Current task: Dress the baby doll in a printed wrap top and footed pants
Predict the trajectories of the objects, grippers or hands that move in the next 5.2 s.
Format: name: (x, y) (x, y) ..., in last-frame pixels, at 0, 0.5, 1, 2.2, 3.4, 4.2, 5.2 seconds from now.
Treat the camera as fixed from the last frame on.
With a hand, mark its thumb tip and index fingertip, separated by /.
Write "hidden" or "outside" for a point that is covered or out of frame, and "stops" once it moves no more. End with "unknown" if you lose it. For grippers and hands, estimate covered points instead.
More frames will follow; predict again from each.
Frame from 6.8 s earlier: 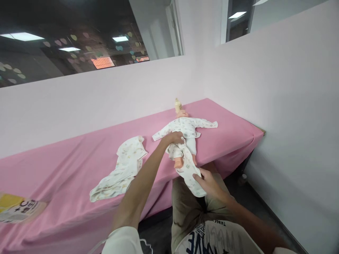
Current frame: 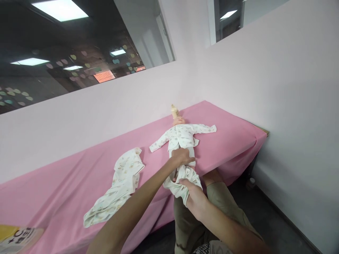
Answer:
white printed baby pants: (184, 180) (184, 181) (183, 179) (193, 175) (192, 168) (188, 164) (186, 160)
left hand: (197, 160)/(186, 162) (192, 154)/(183, 151) (191, 147)/(183, 148) unknown
right hand: (179, 180)/(182, 173) (179, 182)/(181, 172) (178, 181)/(182, 169) (190, 169)/(195, 167) (194, 170)/(193, 168) (197, 177)/(194, 166) (196, 161)/(193, 158)

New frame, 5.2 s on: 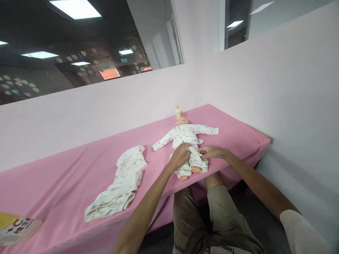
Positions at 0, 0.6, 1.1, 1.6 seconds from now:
left hand: (188, 152)/(192, 148) (188, 148)/(186, 144) (172, 145)/(173, 148) (173, 141)/(171, 134)
right hand: (200, 162)/(198, 159) (198, 141)/(201, 144) (199, 147)/(200, 149) (197, 134)/(194, 131)

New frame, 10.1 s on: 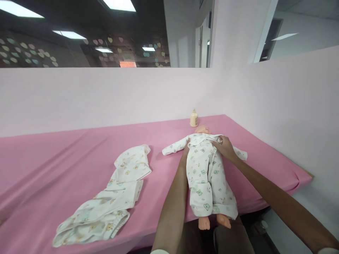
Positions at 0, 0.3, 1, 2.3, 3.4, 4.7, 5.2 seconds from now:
white printed baby pants: (209, 180) (227, 190) (227, 190) (227, 190) (227, 190) (227, 190) (218, 189)
white printed wrap top: (203, 140) (203, 142) (207, 143) (209, 150) (207, 151) (209, 150) (206, 147)
right hand: (214, 142)/(217, 138) (222, 143)/(221, 143) (231, 154)/(232, 155) (226, 164)/(226, 168) (228, 167)/(223, 157) (226, 148)/(221, 155) (218, 146)/(214, 150)

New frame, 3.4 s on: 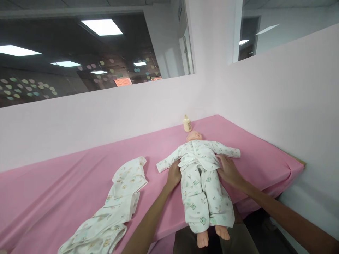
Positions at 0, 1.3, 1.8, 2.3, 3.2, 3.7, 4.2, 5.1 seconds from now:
left hand: (183, 167)/(184, 166) (191, 168)/(193, 165) (185, 165)/(187, 160) (183, 171)/(187, 168) (190, 174)/(194, 175) (190, 151)/(195, 149) (191, 150)/(192, 146) (191, 144)/(193, 144)
right hand: (219, 167)/(215, 158) (216, 148)/(213, 156) (206, 148)/(205, 152) (208, 152)/(208, 151) (205, 169)/(206, 173) unknown

